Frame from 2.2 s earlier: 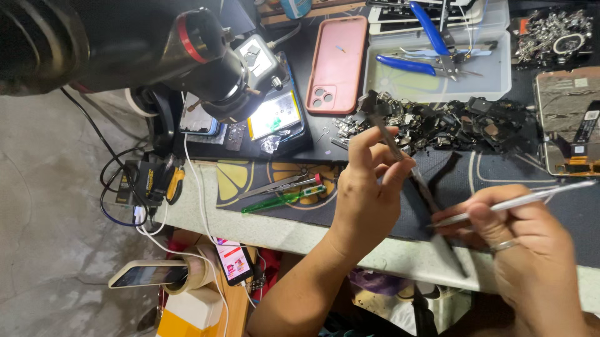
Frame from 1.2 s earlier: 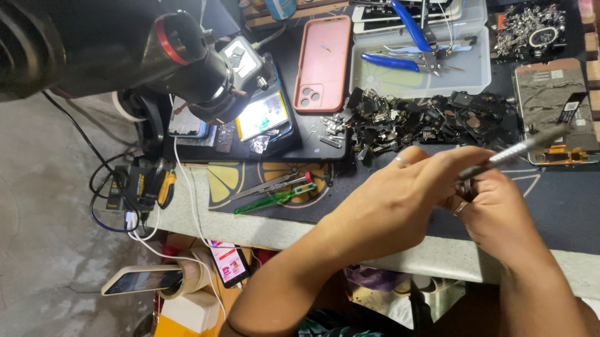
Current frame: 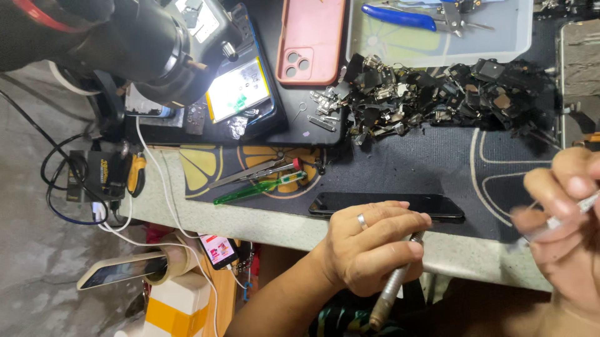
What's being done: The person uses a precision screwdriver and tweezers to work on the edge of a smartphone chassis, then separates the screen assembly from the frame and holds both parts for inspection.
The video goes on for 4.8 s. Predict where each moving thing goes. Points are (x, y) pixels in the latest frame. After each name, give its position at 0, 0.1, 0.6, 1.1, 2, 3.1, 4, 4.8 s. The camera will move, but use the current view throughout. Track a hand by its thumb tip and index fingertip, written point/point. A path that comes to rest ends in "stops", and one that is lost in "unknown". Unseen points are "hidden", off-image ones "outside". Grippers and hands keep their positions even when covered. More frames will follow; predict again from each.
ribbed metal precision knife with brass ends: (395, 279) (394, 274) (399, 269) (397, 270) (341, 254) (345, 252) (335, 257) (335, 253)
slim silver precision knife: (561, 220) (548, 219) (526, 207) (526, 218) (520, 230) (510, 232) (510, 226) (510, 223)
left hand: (424, 257)/(415, 245) (423, 252)/(413, 241) (427, 245)/(416, 232) (427, 249)/(416, 235) (379, 237)/(346, 233) (377, 241)/(359, 234) (375, 244)/(346, 241) (371, 242)/(345, 237)
right hand: outside/(590, 200) (589, 200)/(569, 204) (535, 201)/(515, 199) (489, 215)/(483, 212) (473, 224)/(463, 221) (474, 228)/(472, 215) (468, 217)/(461, 217) (473, 220)/(473, 212)

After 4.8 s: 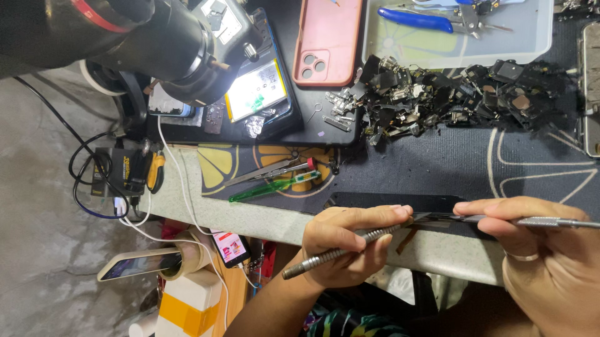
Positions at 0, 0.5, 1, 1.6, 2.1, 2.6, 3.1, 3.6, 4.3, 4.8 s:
ribbed metal precision knife with brass ends: (351, 246) (351, 239) (335, 230) (340, 226) (342, 226) (343, 221) (344, 219) (366, 227) (345, 224) (353, 227)
left hand: (387, 236)/(361, 230) (384, 232)/(354, 227) (365, 228)/(328, 226) (370, 232)/(338, 215) (375, 228)/(346, 215) (372, 225)/(343, 211) (367, 221)/(337, 210) (390, 229)/(358, 217) (369, 221)/(331, 217) (380, 227)/(338, 221)

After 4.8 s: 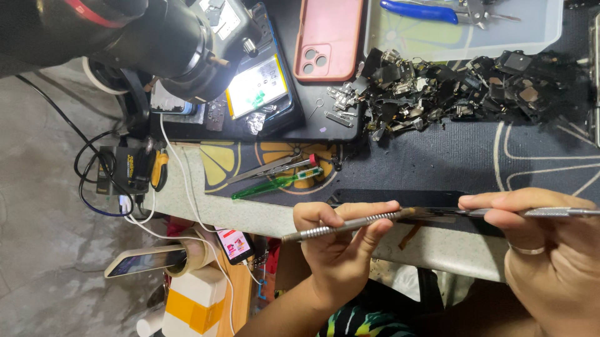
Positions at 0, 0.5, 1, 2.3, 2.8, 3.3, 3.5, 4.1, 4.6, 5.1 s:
black smartphone: (403, 199) (404, 198) (402, 197) (428, 195) (432, 192) (410, 206) (404, 201) (430, 196) stops
ribbed metal precision knife with brass ends: (353, 224) (360, 227) (368, 227) (343, 284) (308, 297) (344, 220) (314, 188) (370, 193) (381, 208) (379, 221)
slim silver precision knife: (532, 213) (536, 211) (535, 211) (519, 193) (528, 189) (557, 217) (552, 217) (544, 229) stops
left hand: (381, 223)/(338, 218) (385, 227)/(354, 217) (391, 225)/(359, 219) (340, 252)/(344, 241) (325, 253)/(330, 253) (355, 198)/(348, 185) (334, 270)/(333, 213) (413, 205)/(396, 190) (420, 216)/(404, 206) (419, 223)/(413, 219)
right hand: (494, 206)/(492, 205) (497, 201)/(495, 204) (493, 202)/(494, 203) (519, 192)/(513, 192) (522, 189)/(513, 185) (521, 209)/(520, 204) (527, 212)/(527, 202) (524, 216)/(519, 213) (526, 225)/(520, 217) (520, 224)/(513, 222)

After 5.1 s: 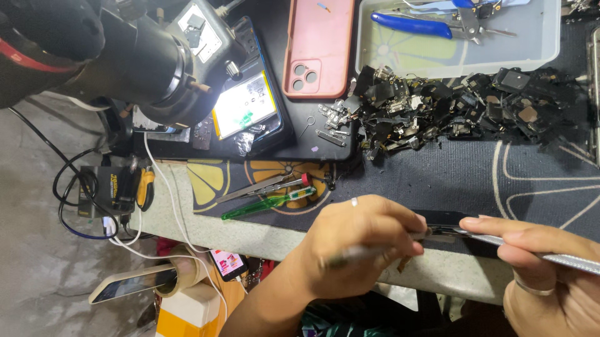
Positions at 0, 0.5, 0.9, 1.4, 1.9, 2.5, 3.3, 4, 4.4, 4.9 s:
black smartphone: (427, 220) (417, 217) (414, 218) (412, 220) (414, 220) (412, 219) (403, 225) (397, 228) stops
ribbed metal precision knife with brass ends: (373, 248) (372, 283) (369, 272) (357, 248) (362, 237) (366, 296) (334, 269) (310, 255) stops
slim silver precision knife: (539, 254) (538, 246) (529, 255) (529, 257) (527, 259) (526, 258) (521, 255) (518, 249) stops
left hand: (414, 250)/(408, 248) (415, 272)/(413, 253) (403, 260)/(407, 255) (400, 250)/(388, 239) (398, 244)/(392, 233) (401, 271)/(404, 262) (385, 270)/(374, 271) (355, 250)/(340, 249) (352, 243)/(334, 243) (357, 246)/(342, 243)
right hand: (518, 249)/(511, 244) (535, 246)/(522, 236) (504, 249)/(500, 235) (504, 252)/(501, 239) (501, 251)/(496, 245) (494, 249)/(491, 238) (488, 250)/(493, 233) (522, 253)/(511, 238) (512, 253)/(508, 232) (516, 253)/(508, 242)

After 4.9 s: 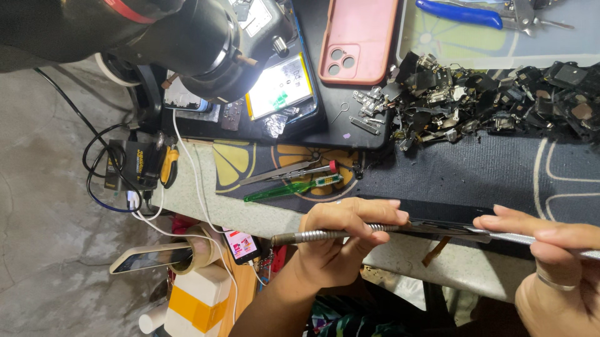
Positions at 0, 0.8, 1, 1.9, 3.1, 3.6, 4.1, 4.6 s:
black smartphone: (427, 215) (429, 214) (429, 215) (428, 216) (442, 212) (431, 230) (446, 218) (445, 220)
ribbed metal precision knife with brass ends: (337, 234) (328, 225) (323, 232) (334, 228) (330, 280) (353, 267) (373, 239) (369, 289)
slim silver precision knife: (551, 246) (554, 243) (555, 244) (553, 245) (537, 224) (549, 253) (554, 264) (548, 267)
left hand: (387, 233)/(372, 229) (361, 230)/(331, 219) (360, 232)/(332, 223) (376, 232)/(352, 221) (337, 261)/(336, 255) (393, 262)/(379, 255) (417, 239)/(401, 227) (422, 259)/(403, 260)
right hand: (553, 252)/(542, 240) (555, 250)/(546, 238) (554, 249)/(545, 235) (545, 253)/(543, 234) (548, 232)/(535, 214) (522, 252)/(524, 242) (533, 257)/(530, 253) (530, 259)/(525, 257)

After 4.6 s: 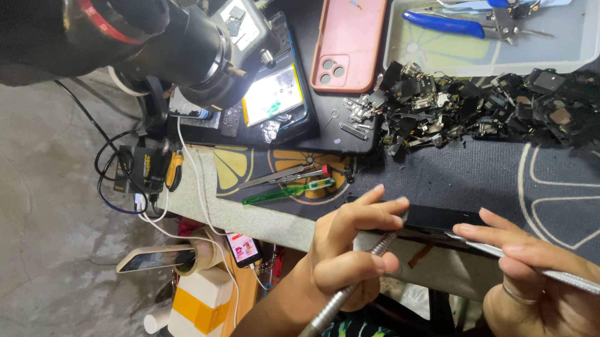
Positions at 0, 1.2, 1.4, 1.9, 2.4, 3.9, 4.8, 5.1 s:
black smartphone: (431, 220) (431, 220) (435, 210) (430, 216) (420, 214) (427, 215) stops
ribbed metal precision knife with brass ends: (353, 284) (313, 270) (324, 270) (290, 242) (294, 247) (367, 274) (352, 241) (360, 234)
slim silver precision knife: (534, 268) (514, 248) (505, 227) (498, 230) (515, 236) (543, 266) (528, 270) (526, 273)
left hand: (405, 256)/(385, 257) (321, 239)/(316, 241) (328, 252)/(325, 250) (310, 230)/(301, 231) (327, 240)/(275, 222) (414, 256)/(383, 261) (398, 242)/(369, 223) (401, 237)/(372, 217)
right hand: (516, 259)/(513, 258) (530, 266)/(505, 238) (500, 247)/(488, 229) (503, 237)/(486, 222) (516, 244)/(512, 231) (513, 259)/(517, 240) (504, 274)/(504, 249) (500, 284)/(491, 255)

